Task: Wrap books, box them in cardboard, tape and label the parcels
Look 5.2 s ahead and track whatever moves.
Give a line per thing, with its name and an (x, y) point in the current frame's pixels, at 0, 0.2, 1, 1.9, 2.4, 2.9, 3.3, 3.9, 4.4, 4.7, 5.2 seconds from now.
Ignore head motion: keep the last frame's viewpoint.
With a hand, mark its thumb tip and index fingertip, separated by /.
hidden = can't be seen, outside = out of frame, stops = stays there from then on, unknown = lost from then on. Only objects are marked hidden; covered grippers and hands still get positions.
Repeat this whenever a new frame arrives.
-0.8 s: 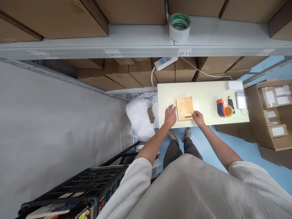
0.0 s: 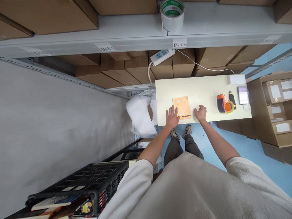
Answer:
orange book: (182, 108) (182, 108) (180, 106) (184, 105) (198, 101) (187, 103) (185, 104) (189, 102) stops
thin white foam wrapping sheet: (182, 108) (185, 108) (181, 106) (184, 105) (189, 103) (184, 103) (184, 104) (187, 102) stops
left hand: (179, 116)/(177, 107) (179, 116)/(177, 108) (178, 117)/(182, 109) (186, 113)/(187, 110) (204, 109)/(201, 106) (181, 106)/(182, 107) (179, 107)/(178, 104) (185, 112)/(186, 107) (185, 112)/(188, 108) (194, 110)/(196, 106) (207, 109)/(208, 106)
right hand: (196, 109)/(198, 106) (195, 109)/(198, 108) (182, 112)/(180, 111) (191, 107)/(191, 107) (203, 99)/(203, 103) (189, 102)/(187, 103) (186, 105)/(185, 106) (195, 105)/(194, 103) (219, 108)/(217, 106) (235, 107)/(234, 105) (231, 107)/(230, 104)

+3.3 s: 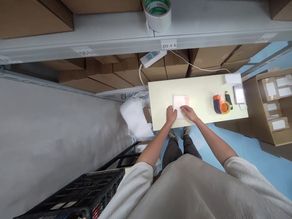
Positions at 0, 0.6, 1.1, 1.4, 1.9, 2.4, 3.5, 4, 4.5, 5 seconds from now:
black and yellow utility knife: (229, 100) (229, 100) (229, 100) (229, 100) (224, 99) (224, 97) (192, 100) (182, 103) (177, 101) (176, 100)
left hand: (175, 110)/(173, 107) (181, 115)/(182, 109) (181, 115)/(184, 111) (190, 112)/(192, 108) (203, 111)/(204, 108) (206, 111)/(207, 108) (175, 116)/(177, 112) (164, 115)/(165, 111) (165, 119)/(166, 113) (164, 120)/(165, 113)
right hand: (181, 108)/(180, 108) (191, 108)/(190, 105) (215, 110)/(214, 107) (231, 108)/(230, 106) (228, 108)/(226, 104) (227, 105)/(227, 103) (193, 104)/(195, 106) (180, 105)/(182, 109) (177, 104)/(177, 107) (175, 102)/(176, 106)

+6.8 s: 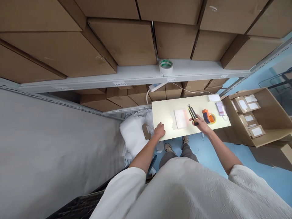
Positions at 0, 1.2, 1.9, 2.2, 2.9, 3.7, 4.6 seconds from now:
orange book: (182, 118) (182, 118) (182, 118) (181, 118) (165, 113) (159, 111) (161, 110)
thin white foam wrapping sheet: (180, 119) (180, 119) (180, 119) (180, 118) (163, 113) (158, 111) (160, 110)
black and yellow utility knife: (193, 114) (209, 65) (212, 66) stops
left hand: (163, 131)/(164, 126) (167, 129)/(164, 125) (173, 123)/(170, 119) (175, 121)/(175, 120) (162, 120)/(160, 115) (157, 119)/(158, 115) (174, 123)/(175, 117)
right hand: (193, 117)/(192, 117) (209, 74)/(206, 70) (188, 121)/(187, 118) (188, 121)/(187, 119) (170, 117)/(169, 115) (171, 115)/(170, 114) (191, 110)/(186, 118)

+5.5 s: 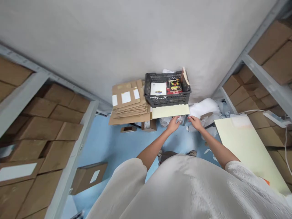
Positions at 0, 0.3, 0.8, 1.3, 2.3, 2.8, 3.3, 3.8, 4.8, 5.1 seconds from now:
small cardboard box with white labels: (126, 96) (126, 96) (126, 96) (124, 96) (122, 99) (118, 98) (128, 87) (192, 108) (239, 147) (239, 145)
left hand: (178, 122)/(181, 118) (152, 125)/(154, 120) (122, 119)/(123, 114) (119, 109)/(118, 105) (112, 114)/(113, 107) (99, 116)/(101, 107) (104, 105)/(106, 96) (173, 117)/(178, 110) (220, 136)/(224, 138) (220, 135)/(224, 138)
right hand: (188, 117)/(187, 120) (160, 119)/(159, 120) (135, 113)/(134, 113) (134, 103)/(135, 100) unknown

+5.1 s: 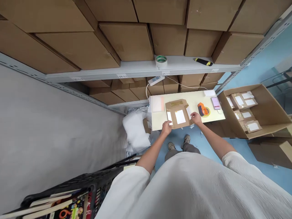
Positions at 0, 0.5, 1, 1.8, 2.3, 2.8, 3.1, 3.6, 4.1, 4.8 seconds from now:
small cardboard box with white labels: (179, 114) (180, 110) (180, 111) (181, 111) (184, 112) (181, 111) (181, 110) (181, 111) (181, 106) (183, 100)
left hand: (170, 126)/(172, 123) (173, 120)/(173, 117) (175, 116)/(176, 111) (180, 121)/(180, 114) (184, 124)/(184, 118) (181, 123)/(182, 118) (174, 117)/(174, 114) (170, 115)/(169, 113) (166, 109)/(167, 109) (169, 99)/(167, 96)
right hand: (193, 118)/(191, 116) (192, 111)/(189, 111) (185, 123)/(183, 119) (185, 120)/(187, 113) (189, 117)/(189, 110) (185, 113)/(184, 106) (189, 112)/(189, 108) (190, 110)/(190, 109) (193, 103)/(196, 100) (199, 97)/(196, 99)

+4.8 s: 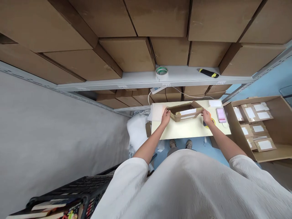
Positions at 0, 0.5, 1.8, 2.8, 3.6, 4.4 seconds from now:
small cardboard box with white labels: (184, 112) (184, 112) (183, 111) (184, 112) (183, 114) (189, 118)
left hand: (170, 111)/(168, 107) (175, 111)/(170, 105) (177, 116)/(170, 103) (177, 115)/(167, 103) (175, 115)/(173, 110) (180, 119)/(180, 113)
right hand: (202, 110)/(199, 111) (198, 110)/(197, 112) (196, 111)/(196, 109) (196, 109)/(196, 106) (194, 109)/(194, 109) unknown

